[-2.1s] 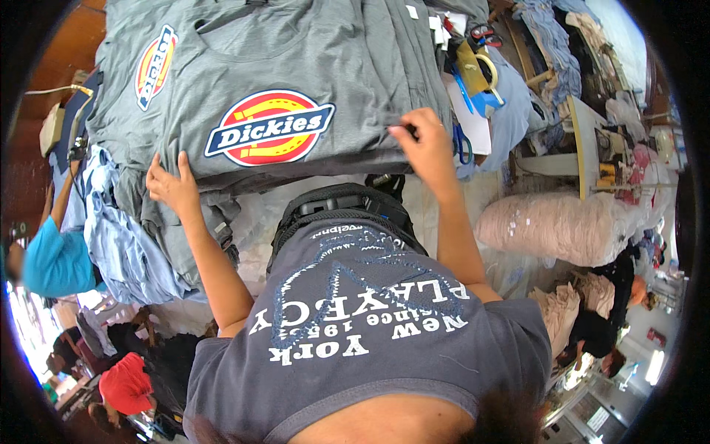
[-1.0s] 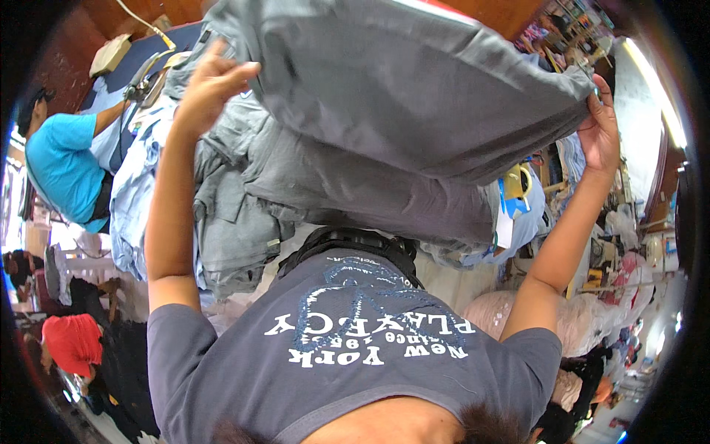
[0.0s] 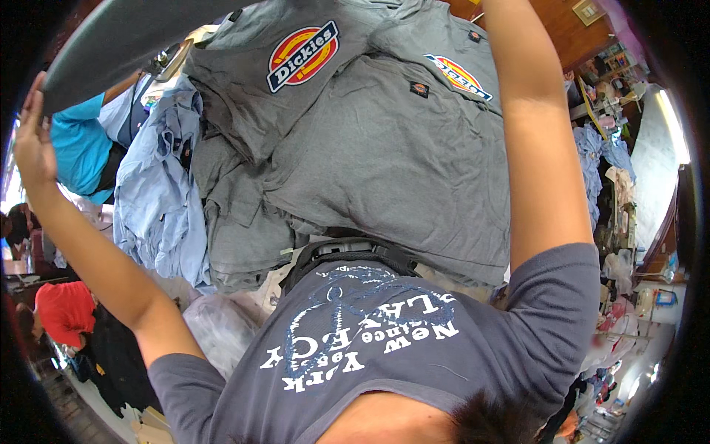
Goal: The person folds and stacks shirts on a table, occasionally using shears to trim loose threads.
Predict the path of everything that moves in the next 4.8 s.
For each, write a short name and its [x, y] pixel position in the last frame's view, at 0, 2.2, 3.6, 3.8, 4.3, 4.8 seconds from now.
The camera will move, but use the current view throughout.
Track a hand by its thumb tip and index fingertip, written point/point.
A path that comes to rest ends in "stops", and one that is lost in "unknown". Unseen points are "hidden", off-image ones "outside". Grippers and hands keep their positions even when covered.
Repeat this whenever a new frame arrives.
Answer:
grey Dickies T-shirt: [133, 33] [401, 197] [423, 175] [418, 177] [428, 180] [418, 147]
right hand: outside [656, 213]/[654, 203] [491, 266]/[504, 252] [492, 266]/[510, 249] [510, 254]/[514, 247] [511, 220]/[507, 217]

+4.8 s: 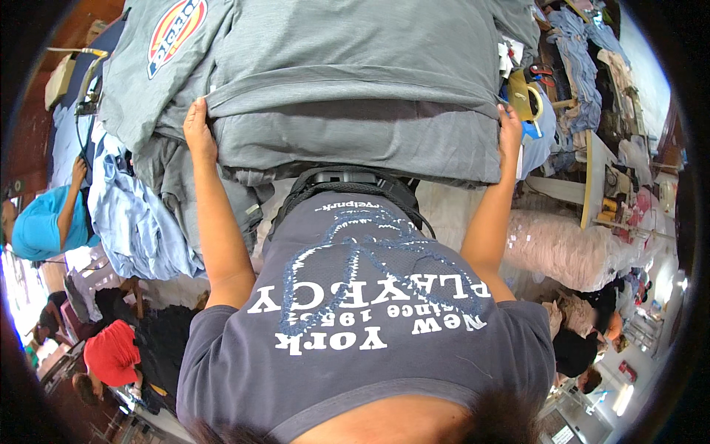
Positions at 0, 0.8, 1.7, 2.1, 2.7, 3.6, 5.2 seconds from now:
grey Dickies T-shirt: [355, 50] [366, 41] [311, 21] [326, 38] [334, 34] [333, 45] [329, 40]
blue-handled scissors: [502, 165] [502, 165] [502, 165] [502, 165] [502, 162] [402, 156] [391, 138]
left hand: [202, 99]/[212, 95] [299, 87]/[299, 68] [395, 110]/[395, 110] [335, 125]/[330, 121] [334, 114]/[331, 117] [362, 124]/[361, 119] [356, 115]/[354, 103]
right hand: [500, 105]/[495, 102] [466, 87]/[471, 74] outside [513, 130]/[517, 126] [495, 165]/[508, 153] [393, 186]/[413, 153] [383, 168]/[400, 133]

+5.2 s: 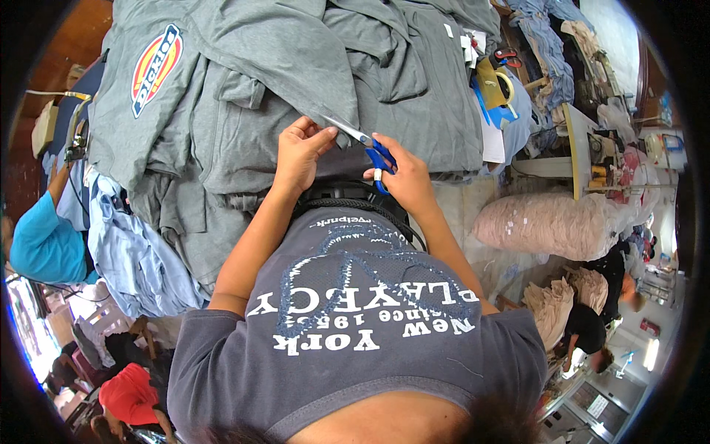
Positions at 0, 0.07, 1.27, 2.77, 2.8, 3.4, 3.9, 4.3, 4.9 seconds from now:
grey Dickies T-shirt: [300, 61] [299, 61] [308, 66] [297, 59] [302, 59] [299, 52] [296, 51] [293, 51] [289, 49]
blue-handled scissors: [372, 144] [371, 144] [406, 165] [351, 127] [351, 128] [345, 125] [335, 116] [329, 110] [325, 108]
left hand: [336, 128]/[332, 118] [335, 129]/[332, 118] [320, 108]/[315, 99] [315, 116]/[312, 105] [315, 116]/[312, 106] [307, 110]/[304, 98] [299, 104]/[295, 90] stops
right hand: [369, 175]/[380, 139] [368, 174]/[379, 137] [406, 190]/[413, 161] [355, 160]/[367, 126] [355, 160]/[367, 126] [354, 155]/[363, 122] [350, 145]/[354, 114] [343, 142]/[349, 109] [334, 140]/[345, 106]

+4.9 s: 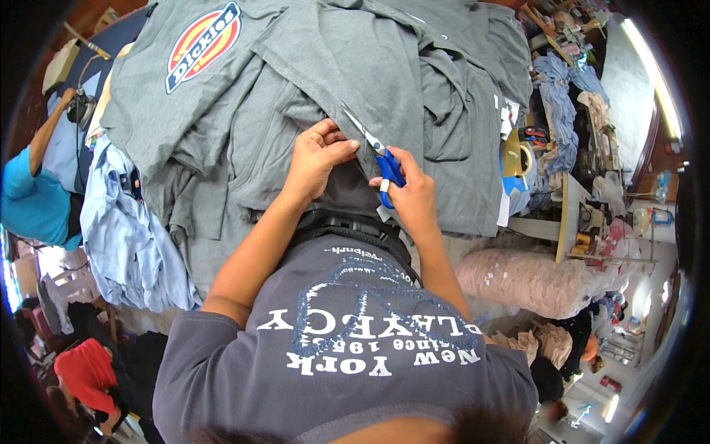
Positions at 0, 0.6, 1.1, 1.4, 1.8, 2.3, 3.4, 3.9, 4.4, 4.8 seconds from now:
blue-handled scissors: [380, 152] [378, 162] [374, 142] [371, 140] [371, 144] [366, 127] [353, 113] [350, 105] [352, 125] [398, 162]
left hand: [356, 142]/[355, 124] [340, 108]/[333, 90] [343, 110]/[327, 77] [342, 109]/[322, 73] [337, 101]/[322, 69] [336, 102]/[319, 68] [331, 99]/[314, 64] [331, 101]/[308, 69] [315, 84]/[306, 64] [316, 90]/[300, 58]
right hand: [376, 182]/[395, 153] [377, 184]/[392, 166] [365, 171]/[389, 145] [363, 170]/[387, 144] [363, 173]/[386, 149] [358, 162]/[384, 136] [351, 147]/[377, 120] [348, 139]/[372, 111] [359, 146]/[371, 126] [388, 175]/[404, 155]

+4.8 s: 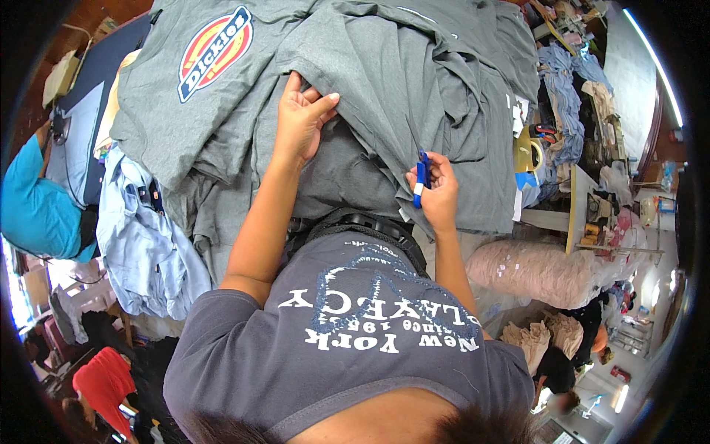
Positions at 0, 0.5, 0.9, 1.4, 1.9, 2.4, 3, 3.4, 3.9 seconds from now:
grey Dickies T-shirt: [377, 83] [382, 103] [394, 114] [397, 108] [398, 108] [400, 110] [387, 116] [384, 107] [387, 102]
blue-handled scissors: [422, 166] [469, 199] [531, 200] [513, 209] stops
small piece of masking tape: hidden hidden hidden hidden [527, 171] [517, 175] [422, 148] [362, 128] [367, 138]
left hand: [340, 97]/[319, 64] [364, 129]/[337, 87] [348, 136]/[328, 122] [340, 143]/[332, 140] [343, 151]/[338, 144] [352, 148]/[346, 142] [358, 138]/[355, 137] [351, 138]/[349, 136] [367, 143]/[367, 142]
right hand: [410, 177]/[424, 157] [455, 206]/[471, 183] [522, 210]/[531, 196] [533, 175]/[532, 177] [534, 179]/[529, 177] [524, 180]/[522, 182] [431, 148]/[436, 118] [363, 128]/[371, 113] [390, 152]/[391, 126]

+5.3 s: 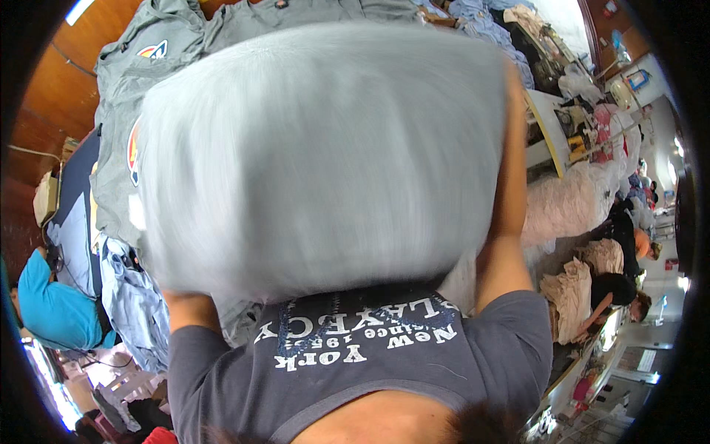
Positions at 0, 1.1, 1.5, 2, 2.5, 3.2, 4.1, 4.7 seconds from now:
grey Dickies T-shirt: [322, 166] [318, 142] [321, 109] [340, 114] [493, 168] outside hidden hidden
grey Dickies T-shirt: [383, 149] [383, 149] [383, 149] [383, 149] [383, 149] [383, 149] [307, 137] [300, 137]
left hand: [141, 126]/[147, 117] [161, 126]/[160, 104] [74, 86]/[71, 67] [165, 17]/[181, 22] [501, 126]/[535, 99] [340, 121]/[336, 96] [204, 116]/[193, 89] [206, 122]/[197, 95]
right hand: [501, 61]/[491, 66] [471, 50]/[457, 39] [547, 30]/[548, 11] [518, 44]/[509, 43] [558, 102]/[568, 88] outside [354, 91]/[348, 87] [368, 104]/[362, 102]

